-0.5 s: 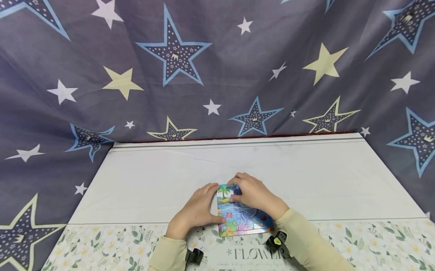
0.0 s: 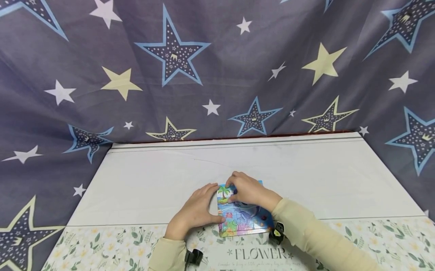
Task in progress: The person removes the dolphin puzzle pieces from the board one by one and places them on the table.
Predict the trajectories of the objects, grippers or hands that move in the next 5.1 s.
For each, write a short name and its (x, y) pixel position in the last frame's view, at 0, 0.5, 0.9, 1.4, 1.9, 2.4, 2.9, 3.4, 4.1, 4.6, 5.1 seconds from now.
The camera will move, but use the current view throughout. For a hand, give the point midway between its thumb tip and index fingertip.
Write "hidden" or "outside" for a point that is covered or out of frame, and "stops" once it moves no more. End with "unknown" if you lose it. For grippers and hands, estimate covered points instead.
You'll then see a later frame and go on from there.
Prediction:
palm tree puzzle piece: (226, 193) (225, 194) (226, 193) (226, 193) (227, 192) (235, 188) (247, 181) (259, 174) (264, 166) stops
right hand: (223, 194) (222, 194) (222, 194) (222, 192) (223, 188) (231, 184) (242, 178) (255, 170) (260, 161) stops

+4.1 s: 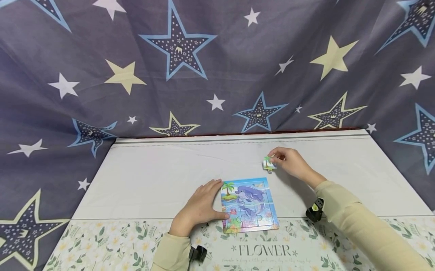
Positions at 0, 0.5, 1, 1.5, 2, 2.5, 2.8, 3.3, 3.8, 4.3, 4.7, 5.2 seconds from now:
right hand: (265, 158) (267, 157) (267, 157) (258, 162) (246, 174) (236, 186) (234, 190) (232, 192) (232, 193) (232, 191) stops

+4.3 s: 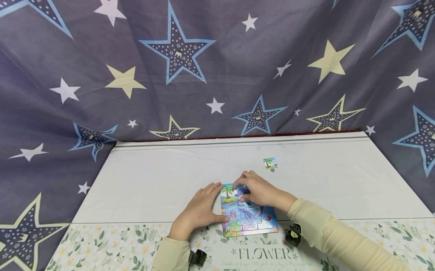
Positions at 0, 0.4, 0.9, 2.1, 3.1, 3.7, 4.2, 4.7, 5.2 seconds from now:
dolphin head puzzle piece: (242, 191) (241, 191) (242, 190) (250, 186) (278, 168) (288, 162) stops
right hand: (232, 194) (233, 192) (234, 191) (241, 183) (273, 166) (282, 159) stops

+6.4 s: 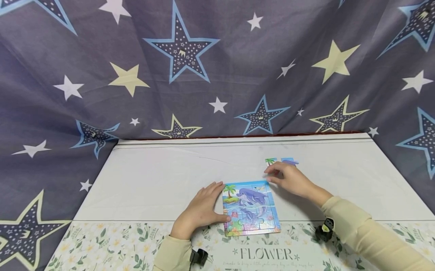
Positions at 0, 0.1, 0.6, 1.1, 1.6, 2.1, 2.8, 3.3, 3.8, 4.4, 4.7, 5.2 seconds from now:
dolphin back and sky puzzle piece: (260, 190) (260, 190) (260, 190) (260, 190) (260, 190) (260, 190) (264, 188) (278, 181) (293, 172) (304, 163) stops
right hand: (261, 176) (260, 179) (255, 189) (254, 192) (254, 193) (253, 191) (257, 182) (271, 174) (287, 165) (297, 157) (299, 156) (300, 158)

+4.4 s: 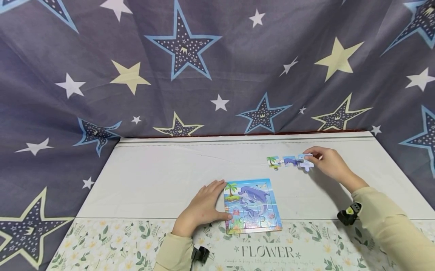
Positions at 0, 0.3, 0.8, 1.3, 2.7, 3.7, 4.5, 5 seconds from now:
right hand: (299, 155) (301, 154) (302, 156) (301, 158) (254, 188) (229, 202) stops

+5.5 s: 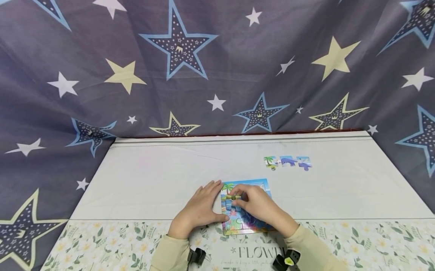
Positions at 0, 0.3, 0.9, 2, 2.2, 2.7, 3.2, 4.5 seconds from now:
blue water and shore puzzle piece: (232, 204) (235, 199) (252, 186) (274, 175) stops
right hand: (226, 199) (230, 194) (247, 182) (270, 170) (271, 170) (272, 170) (267, 170) (238, 198)

